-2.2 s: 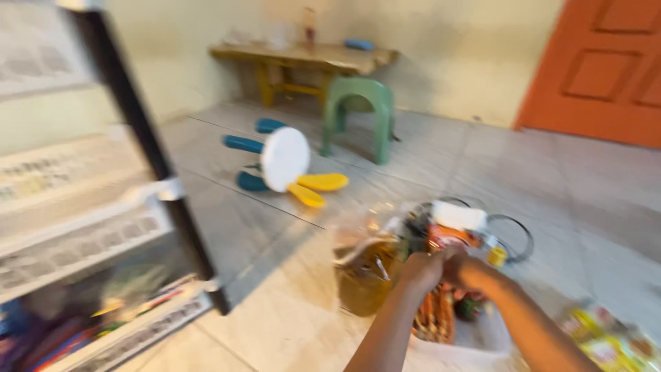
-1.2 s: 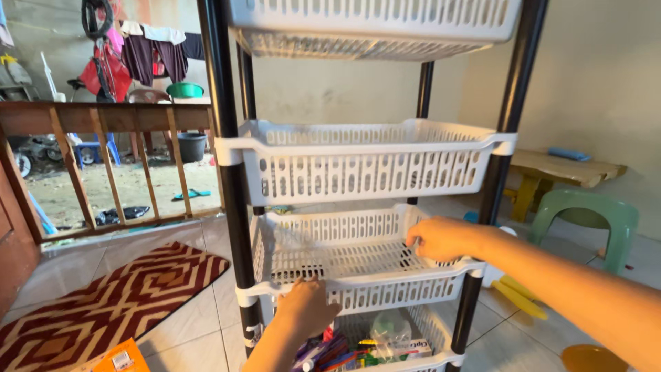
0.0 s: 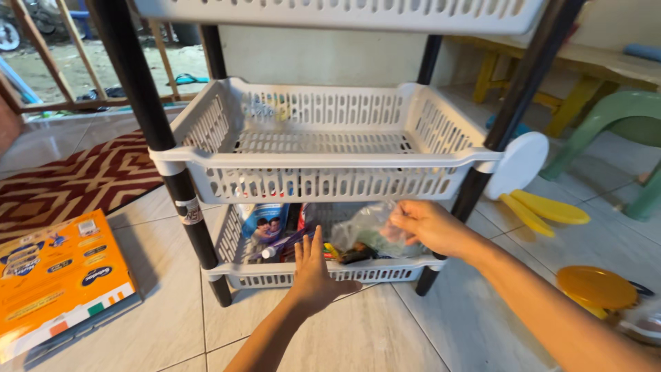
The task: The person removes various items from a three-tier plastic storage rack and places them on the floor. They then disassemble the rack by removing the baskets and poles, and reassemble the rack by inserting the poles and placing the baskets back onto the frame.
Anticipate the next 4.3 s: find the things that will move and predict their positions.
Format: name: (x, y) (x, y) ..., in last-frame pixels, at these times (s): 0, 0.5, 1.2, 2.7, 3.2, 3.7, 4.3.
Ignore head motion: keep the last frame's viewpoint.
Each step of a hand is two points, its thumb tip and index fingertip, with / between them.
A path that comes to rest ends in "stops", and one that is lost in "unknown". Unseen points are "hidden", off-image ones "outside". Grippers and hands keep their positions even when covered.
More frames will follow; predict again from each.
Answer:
clear plastic bag with green item: (374, 231) (394, 301) (314, 251) (485, 311) (464, 301) (512, 301) (512, 297)
black Royale sachet: (351, 252) outside (357, 345) hidden (488, 329) stops
left hand: (360, 290)/(315, 227) (381, 280)/(395, 271) (295, 250)/(312, 258) (393, 269)/(398, 283) (362, 282)/(375, 292) (435, 263)/(433, 265) (393, 282)/(386, 276)
right hand: (395, 217)/(394, 228) (405, 212)/(397, 224) (358, 317)/(347, 294) (499, 290)/(490, 295) (557, 286)/(546, 291) (527, 295)/(530, 305) (489, 316)/(494, 310)

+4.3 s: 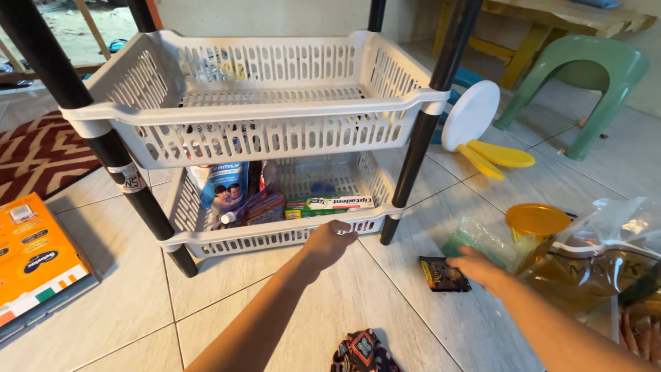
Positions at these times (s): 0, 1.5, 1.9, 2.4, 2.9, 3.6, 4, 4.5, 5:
Ciptadent toothpaste box: (330, 206) (365, 203) (470, 266) (446, 246) stops
toothbrushes: hidden (334, 207) (334, 207) (334, 207) (310, 204) (331, 175) (339, 177) (451, 277) (431, 249)
left hand: (354, 235)/(349, 231) (310, 218)/(295, 196) (401, 259)/(390, 239) (318, 214)/(315, 217) (314, 201)/(304, 217) (311, 207)/(308, 211) (351, 205)/(356, 196) (396, 261)/(393, 254) (405, 275)/(402, 265)
right hand: (446, 260)/(452, 255) (357, 191)/(361, 195) (461, 254)/(470, 255) (352, 195)/(348, 195) (334, 215)/(334, 211) (335, 187)/(337, 183) (333, 176)/(339, 185) (438, 272)/(437, 274) (439, 260)/(442, 250)

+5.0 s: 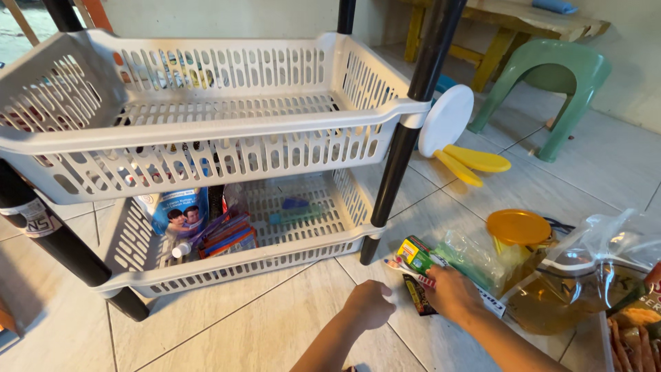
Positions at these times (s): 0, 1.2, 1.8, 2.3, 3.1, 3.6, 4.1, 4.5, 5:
small clear bottle with blue cap: (296, 216) (296, 216) (286, 220) (305, 187) (495, 321) (483, 319) hidden hidden hidden
purple Proclin pouch: (203, 236) (203, 236) (203, 236) (203, 236) (203, 236) (203, 236) (203, 236) (203, 236) (257, 217)
left hand: (391, 308)/(387, 295) (235, 227)/(228, 201) (237, 233)/(233, 218) (308, 222)/(297, 222) (442, 347)/(442, 337) (455, 323)/(451, 322) (340, 241)/(335, 237) (173, 260)/(167, 253) (214, 225)/(197, 219)
right hand: (427, 289)/(430, 276) (291, 202)/(278, 184) (297, 226)/(294, 212) (315, 216)/(317, 208) (476, 316)/(474, 306) (479, 327)/(493, 296) (342, 263)/(352, 246) (203, 234)/(184, 208) (254, 211)/(260, 217)

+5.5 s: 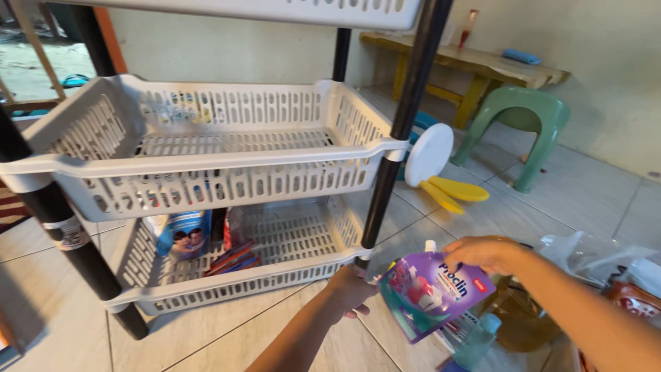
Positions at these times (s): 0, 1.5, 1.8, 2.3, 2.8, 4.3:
purple Proclin pouch: (434, 291) (383, 328) stops
red Kispray pouch: (231, 229) (249, 224) (290, 220) (418, 275) (409, 213) (413, 230)
left hand: (374, 291)/(361, 277) (226, 231)/(206, 217) (271, 217)/(265, 216) (411, 222)/(396, 226) (417, 232)/(405, 234) (206, 264)/(204, 251)
right hand: (450, 271)/(437, 266) (256, 222)/(249, 213) (312, 218)/(302, 219) (434, 243)/(425, 242) (424, 208)/(423, 200) (236, 250)/(238, 247)

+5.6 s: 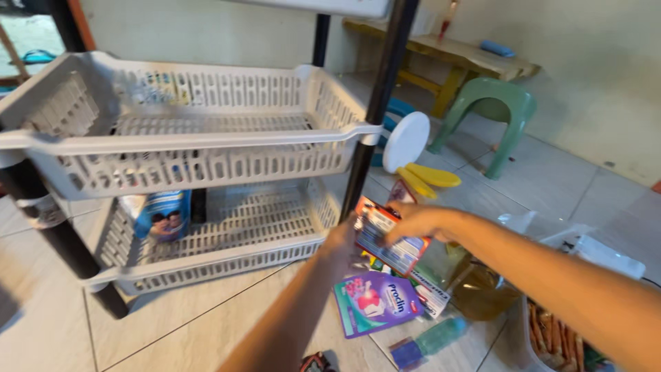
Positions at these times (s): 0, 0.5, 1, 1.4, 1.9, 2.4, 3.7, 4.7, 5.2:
orange and blue sachets: (390, 238) (444, 305) (424, 309) stops
blue family soap refill pouch: (162, 215) (162, 215) (162, 215) (162, 215) (169, 192) (183, 217) (398, 194) (370, 213) (370, 213)
black mesh pouch: (198, 206) (198, 206) (198, 206) (198, 206) (198, 206) (198, 206) (198, 206) (198, 206) (188, 215)
left hand: (356, 211)/(373, 229) (433, 284)/(434, 300) (426, 262)/(426, 274) (296, 206)/(287, 218) (160, 202)/(118, 194) (183, 224)/(184, 205) (380, 213)/(380, 191) (214, 230)/(203, 220) (141, 200)/(128, 206)
right hand: (382, 247)/(379, 219) (465, 317)/(443, 297) (445, 301)/(429, 278) (293, 237)/(290, 216) (174, 180)/(192, 159) (200, 218)/(189, 216) (393, 169)/(398, 164) (234, 223)/(233, 202) (194, 198)/(190, 195)

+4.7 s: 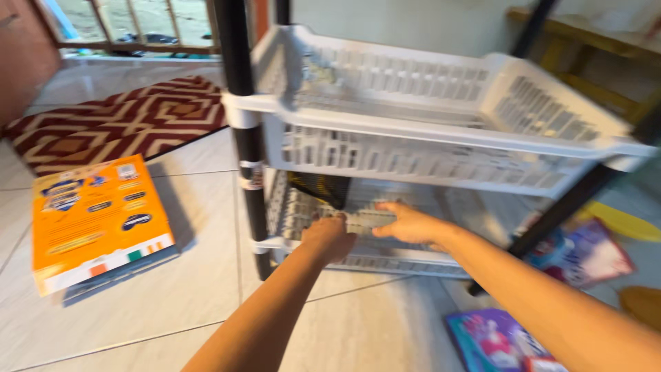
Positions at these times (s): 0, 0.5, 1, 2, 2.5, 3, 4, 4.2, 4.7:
red Kispray pouch: (594, 253) (594, 253) (594, 253) outside outside hidden hidden hidden hidden
black mesh pouch: (320, 188) (321, 205) (480, 265) outside outside hidden hidden hidden hidden
left hand: (352, 234)/(340, 217) (297, 184)/(277, 185) (442, 280)/(429, 242) outside outside unknown
right hand: (376, 233)/(376, 207) (337, 192)/(334, 187) (502, 265)/(492, 266) outside outside unknown

